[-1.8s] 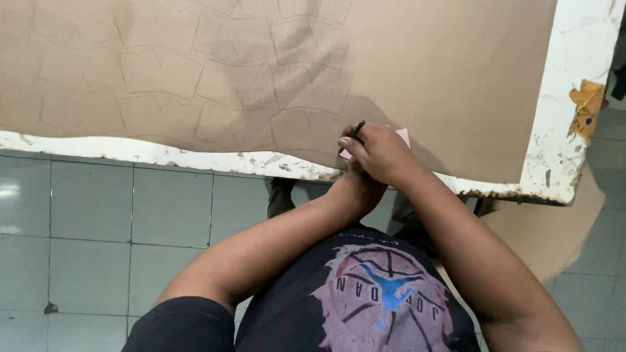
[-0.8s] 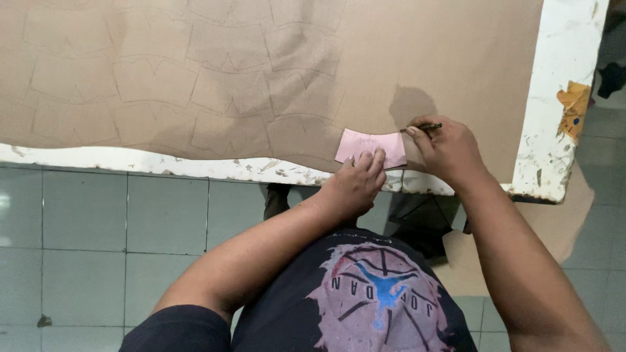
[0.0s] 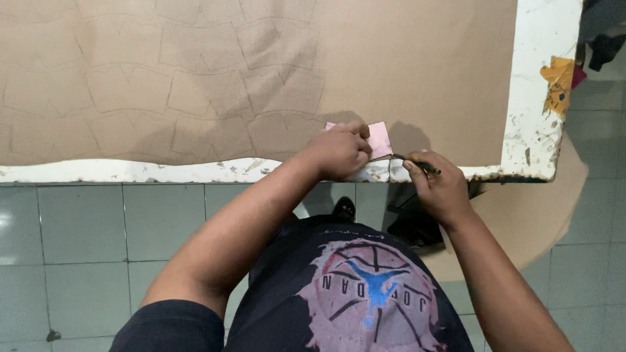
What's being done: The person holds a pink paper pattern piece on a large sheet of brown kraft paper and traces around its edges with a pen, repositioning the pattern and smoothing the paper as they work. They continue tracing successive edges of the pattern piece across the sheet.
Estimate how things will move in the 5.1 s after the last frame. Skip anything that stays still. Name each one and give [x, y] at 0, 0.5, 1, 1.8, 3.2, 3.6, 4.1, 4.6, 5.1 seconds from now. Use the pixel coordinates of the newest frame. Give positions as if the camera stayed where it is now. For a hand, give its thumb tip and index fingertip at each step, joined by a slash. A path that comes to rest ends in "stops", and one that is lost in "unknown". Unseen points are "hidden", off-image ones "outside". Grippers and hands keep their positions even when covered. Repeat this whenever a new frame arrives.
pink paper pattern piece: [374, 137] [378, 139] [381, 140] [382, 142] [361, 98] stops
dark pen: [419, 164] [388, 176] [377, 174] [355, 174] [415, 87] [410, 94] [409, 96] stops
left hand: [361, 155]/[368, 160] [374, 137]/[363, 155] [375, 130]/[365, 149] [373, 130]/[363, 132] [315, 118]/[317, 103] [319, 119]/[320, 114] stops
right hand: [406, 164]/[411, 159] [376, 175]/[378, 169] [367, 172]/[368, 164] [345, 176]/[340, 163] [394, 102]/[398, 97] [388, 106]/[393, 106] stops

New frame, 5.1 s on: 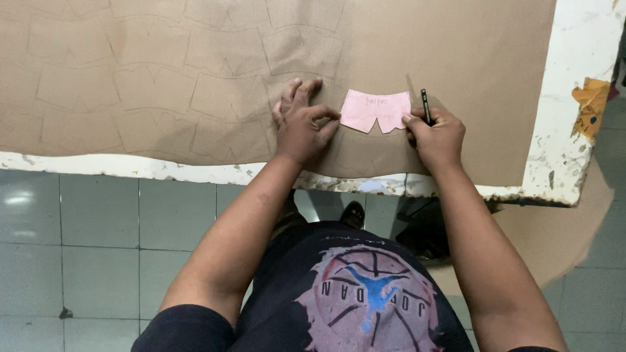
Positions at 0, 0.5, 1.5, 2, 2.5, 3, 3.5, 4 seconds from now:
pink paper pattern piece: [376, 109] [376, 109] [350, 118] [359, 106] [377, 107] [393, 111] [398, 110] [400, 113]
dark pen: [426, 109] [425, 109] [356, 92] [375, 79] [436, 85] [443, 131] [419, 135] [406, 142]
left hand: [337, 125]/[336, 122] [337, 124]/[337, 118] [376, 152]/[382, 127] [376, 147]/[386, 122] [378, 140]/[385, 118] [375, 132]/[387, 124] [394, 106]/[382, 120] [391, 99]/[380, 113]
right hand: [408, 117]/[409, 117] [407, 118]/[412, 119] [344, 99]/[348, 99] [361, 80]/[363, 82] [423, 85]/[424, 85] [428, 130]/[432, 128] [402, 135]/[406, 131] [392, 141]/[393, 136]

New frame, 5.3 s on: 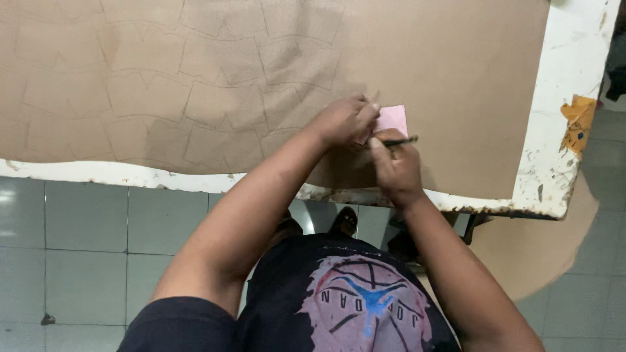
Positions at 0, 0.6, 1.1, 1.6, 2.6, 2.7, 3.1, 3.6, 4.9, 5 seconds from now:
pink paper pattern piece: [389, 119] [352, 114] [365, 112] [377, 88] [366, 93] [365, 93] [365, 93] [364, 93] [363, 92] [346, 92]
dark pen: [395, 143] [380, 131] [405, 129] [430, 78] [410, 91] [409, 91] [407, 90] [408, 89] [402, 56] [375, 63]
left hand: [375, 107]/[370, 112] [329, 146]/[333, 113] [365, 146]/[374, 136] [328, 110]/[325, 95] [329, 108]/[327, 101] [329, 109]/[327, 103] [329, 109]/[326, 104] [328, 108]/[326, 103] [374, 136]/[376, 107] [373, 136]/[376, 109]
right hand: [373, 144]/[371, 144] [378, 152]/[366, 142] [380, 138]/[376, 143] [409, 88]/[414, 79] [396, 112]/[403, 78] [396, 115]/[402, 77] [395, 115]/[400, 77] [399, 106]/[399, 74] [389, 65]/[385, 63] [362, 74]/[361, 70]

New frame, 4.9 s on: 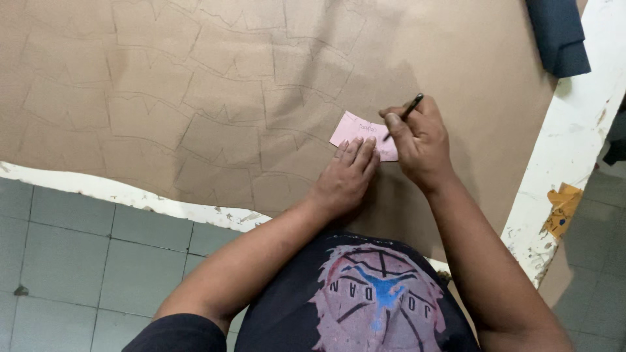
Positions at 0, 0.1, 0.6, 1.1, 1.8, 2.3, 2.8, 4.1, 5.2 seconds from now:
pink paper pattern piece: [364, 134] [348, 130] [344, 139] [354, 130] [387, 140] [389, 146] [391, 147] [394, 145] [393, 104]
dark pen: [405, 114] [378, 115] [351, 115] [383, 114] [431, 167] [429, 170] [394, 172] [362, 170] [448, 108]
left hand: [368, 178]/[374, 151] [367, 177]/[374, 151] [370, 180]/[377, 159] [371, 180]/[377, 153] [386, 145]/[375, 156] [392, 132]/[372, 142] [392, 128]/[370, 137] [390, 121]/[375, 143] [370, 133]/[362, 113]
right hand: [391, 120]/[388, 116] [364, 124]/[364, 118] [342, 121]/[345, 118] [369, 118]/[371, 114] [417, 164]/[419, 159] [414, 168]/[417, 164] [380, 171]/[381, 165] [345, 166]/[343, 156] [424, 119]/[423, 117]

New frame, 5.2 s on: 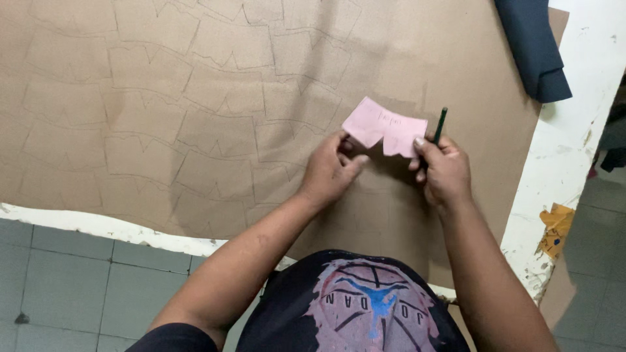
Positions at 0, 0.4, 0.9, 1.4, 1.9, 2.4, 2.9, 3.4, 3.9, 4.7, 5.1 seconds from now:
pink paper pattern piece: [384, 128] [371, 124] [368, 126] [367, 126] [367, 126] [367, 126] [367, 124] [342, 133] [350, 122] [368, 124] [382, 127]
dark pen: [438, 130] [421, 118] [419, 123] [416, 126] [409, 128] [407, 127] [403, 119] [352, 104] [364, 88] [414, 106] [435, 112]
left hand: [363, 158]/[354, 137] [331, 136]/[330, 131] [329, 137]/[326, 133] [328, 136]/[327, 133] [329, 136]/[326, 134] [329, 134]/[327, 132] [362, 153]/[366, 143] [371, 170]/[382, 144] [374, 168]/[380, 142] [374, 173]/[380, 141] [375, 157]/[381, 140]
right hand: [415, 141]/[414, 139] [401, 131]/[407, 131] [399, 135]/[404, 134] [399, 136]/[405, 136] [399, 137]/[406, 137] [398, 137]/[407, 138] [398, 130]/[407, 126] [338, 116]/[338, 115] [346, 97]/[351, 96] [398, 107]/[399, 106] [417, 110]/[417, 110]

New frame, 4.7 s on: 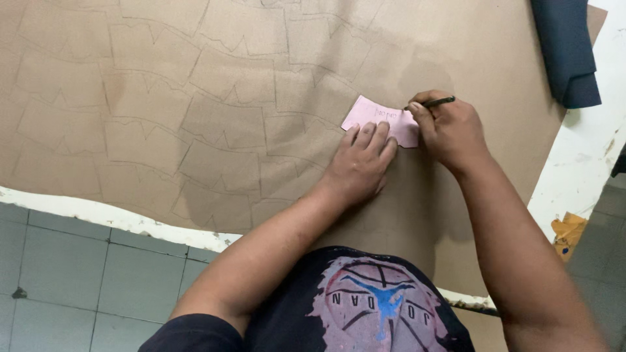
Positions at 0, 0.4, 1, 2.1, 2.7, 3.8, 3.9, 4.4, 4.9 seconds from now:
pink paper pattern piece: [379, 118] [394, 122] [403, 128] [406, 125] [405, 129] [395, 99] [405, 89] [391, 84] [391, 84]
dark pen: [430, 103] [451, 111] [432, 152] [404, 151] [378, 150] [451, 110] [464, 89] [441, 82] [439, 82]
left hand: [382, 170]/[391, 138] [384, 154]/[392, 136] [405, 119]/[387, 131] [408, 100]/[384, 137] [404, 99]/[388, 130] [395, 113]/[387, 105] [369, 100]/[355, 79] [349, 94]/[346, 92] [351, 92]/[348, 89]
right hand: [413, 103]/[414, 102] [433, 108]/[432, 108] [416, 150]/[417, 145] [386, 147]/[386, 142] [357, 147]/[358, 139] [427, 120]/[428, 119] [439, 103]/[438, 99] [425, 93]/[429, 88] [426, 94]/[430, 87]

